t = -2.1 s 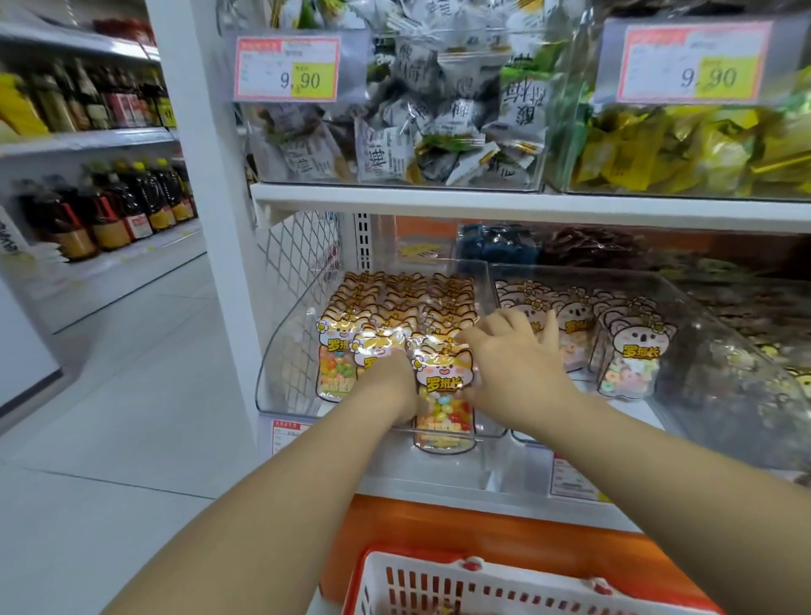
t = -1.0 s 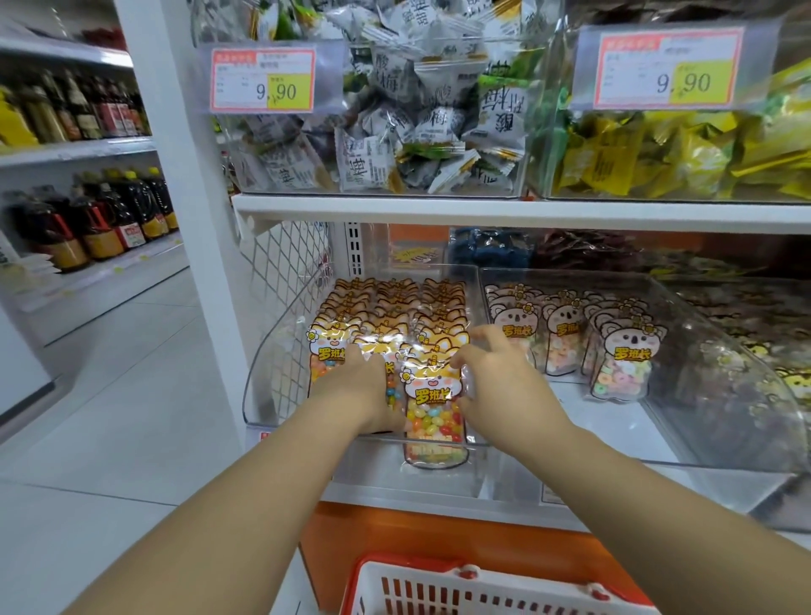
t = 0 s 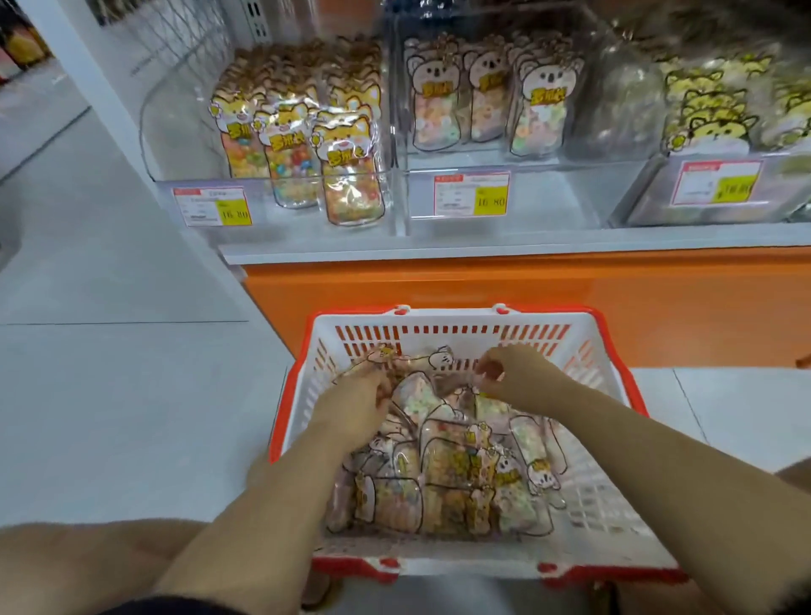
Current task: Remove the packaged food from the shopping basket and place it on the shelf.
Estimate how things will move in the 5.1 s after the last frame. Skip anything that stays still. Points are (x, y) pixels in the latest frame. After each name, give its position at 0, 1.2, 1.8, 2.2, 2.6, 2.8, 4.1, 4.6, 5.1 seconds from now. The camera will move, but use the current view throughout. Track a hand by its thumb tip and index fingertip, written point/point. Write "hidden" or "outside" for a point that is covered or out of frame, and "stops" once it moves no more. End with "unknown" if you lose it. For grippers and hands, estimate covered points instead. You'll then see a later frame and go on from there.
koala cereal ring pouches: (492, 408) (495, 400) (495, 370) (518, 431) (499, 441) (479, 445) (494, 460) (525, 354) (637, 192)
left hand: (384, 401)/(386, 392) (415, 396)/(397, 372) (386, 361)/(387, 382) (410, 495)/(421, 488) (421, 486)/(448, 436) (394, 467)/(408, 435) (353, 427)/(360, 430) (373, 367)/(375, 358) (391, 262)/(426, 235)
right hand: (473, 387)/(477, 381) (498, 395)/(503, 385) (502, 379)/(503, 375) (529, 434)/(524, 430) (509, 440)/(505, 437) (485, 446)/(480, 450) (492, 480)/(512, 459) (516, 377)/(511, 382) (635, 228)/(575, 213)

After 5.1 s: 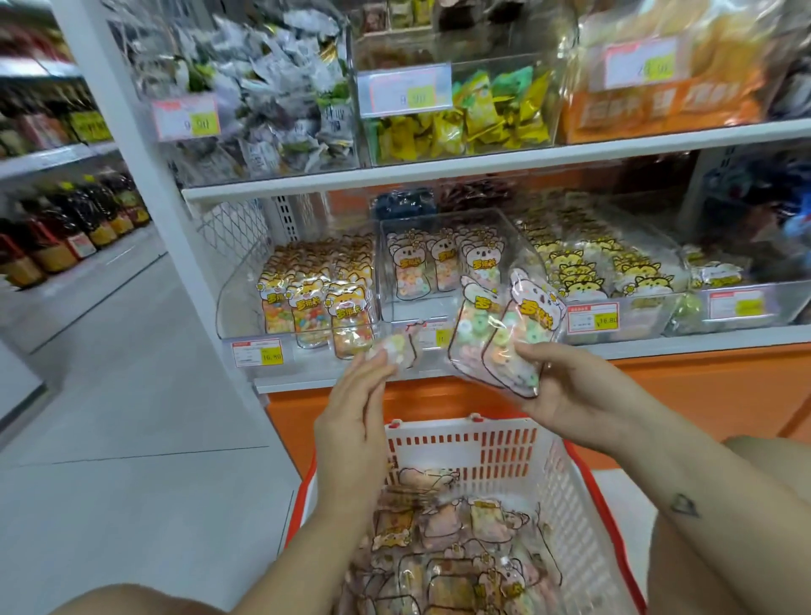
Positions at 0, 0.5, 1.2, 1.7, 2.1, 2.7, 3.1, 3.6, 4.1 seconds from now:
koala cereal ring pouches: (509, 335) (500, 357) (463, 366) (447, 255) (435, 279) (439, 288) (445, 286) (448, 287) (455, 289)
left hand: (376, 383)/(396, 365) (466, 426)/(476, 417) (465, 360)/(416, 329) (465, 274)/(422, 241) (443, 291)/(417, 264) (444, 293)/(425, 285) (447, 282)/(413, 271) (446, 286)/(411, 265) (447, 285)/(440, 254)
right hand: (511, 354)/(486, 346) (512, 365)/(492, 355) (453, 393)/(477, 330) (449, 279)/(461, 231) (453, 289)/(446, 278) (466, 297)/(474, 286) (482, 295)/(489, 269) (475, 291)/(479, 276) (473, 298)/(473, 276)

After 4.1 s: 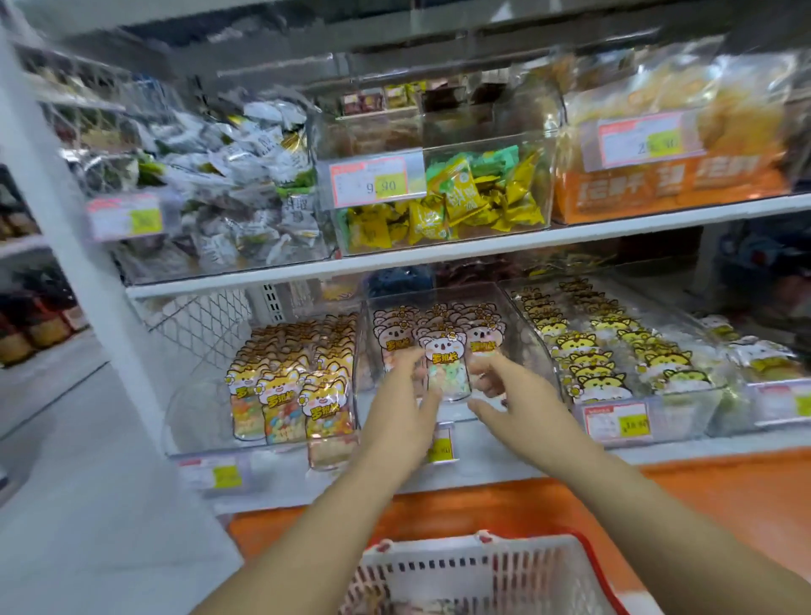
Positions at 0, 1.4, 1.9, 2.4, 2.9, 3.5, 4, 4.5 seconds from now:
left hand: (436, 390)/(427, 352) outside outside outside outside outside outside outside
right hand: (469, 405)/(467, 378) outside outside outside outside outside outside outside

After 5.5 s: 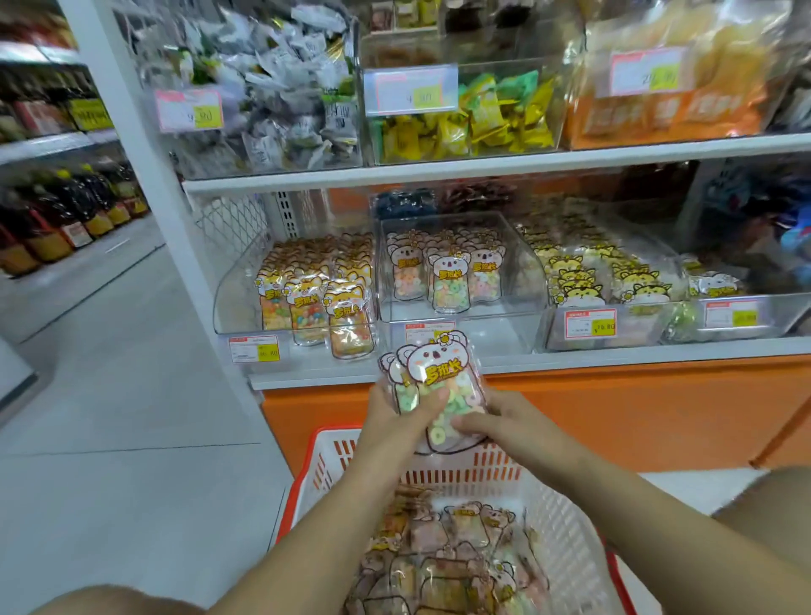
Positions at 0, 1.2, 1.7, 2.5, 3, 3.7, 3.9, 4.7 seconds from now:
koala cereal ring pouches: (440, 391) (493, 307) (488, 297) (482, 294) (480, 294) (488, 287) stops
left hand: (443, 392)/(412, 378) (492, 319)/(465, 297) (495, 310)/(468, 298) (467, 325)/(451, 315) (471, 316)/(459, 280) (461, 307)/(451, 289) (457, 309)/(453, 287) (450, 302)/(454, 283)
right hand: (445, 422)/(440, 421) (505, 291)/(501, 252) (512, 273)/(504, 256) (495, 295)/(479, 249) (494, 296)/(478, 256) (481, 305)/(471, 299) (483, 321)/(469, 319) (487, 303)/(478, 289)

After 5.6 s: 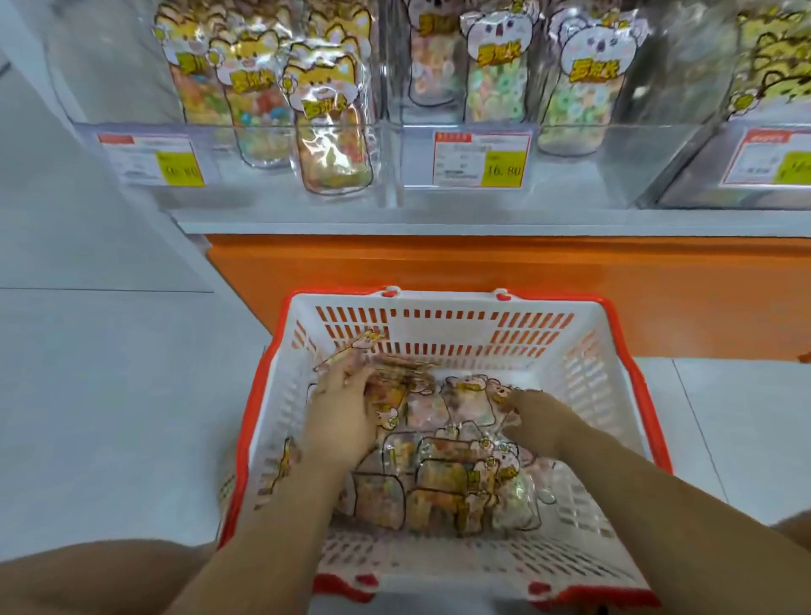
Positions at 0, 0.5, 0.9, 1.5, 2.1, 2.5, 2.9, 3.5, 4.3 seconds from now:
fox candy pouches: (398, 373) (387, 366) (383, 368) (441, 381) (535, 350) (545, 347) (510, 345) (453, 328) (522, 337)
left hand: (367, 406)/(373, 372) (358, 395)/(357, 362) (346, 407)/(351, 371) (354, 379)/(354, 351) (463, 330)/(479, 343) (494, 361)/(442, 315) (444, 360)/(455, 351) (382, 328)/(361, 297) (520, 335)/(490, 286)
right hand: (505, 430)/(505, 408) (411, 376)/(420, 373) (406, 359)/(406, 378) (466, 381)/(464, 401) (557, 327)/(506, 304) (564, 312)/(495, 292) (525, 331)/(508, 277) (499, 341)/(496, 317) (490, 361)/(483, 301)

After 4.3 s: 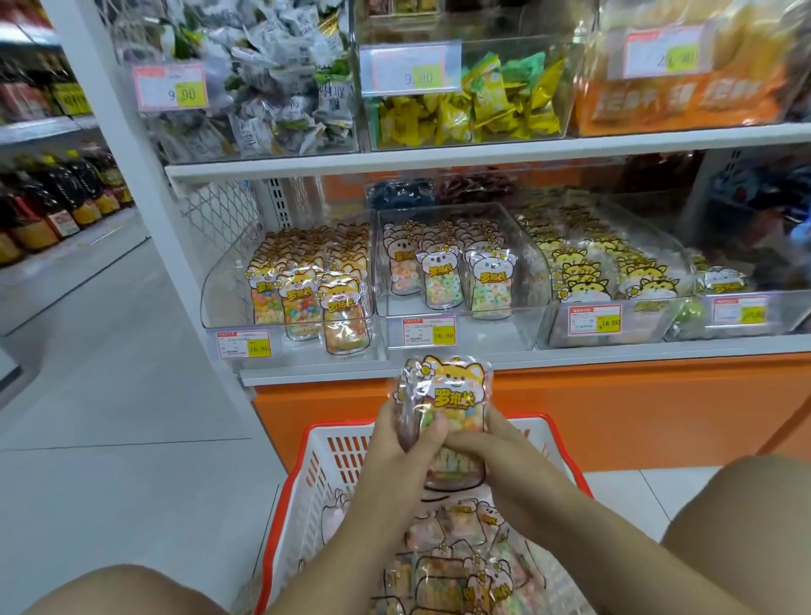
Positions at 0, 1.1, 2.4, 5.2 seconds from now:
fox candy pouches: (446, 421) (271, 295) (271, 305) (272, 304)
left hand: (446, 420)/(431, 397) (255, 311)/(235, 264) (282, 330)/(277, 336) (286, 330)/(285, 335)
right hand: (434, 438)/(430, 406) (274, 326)/(276, 305) (308, 283)/(320, 260) (334, 318)/(327, 314)

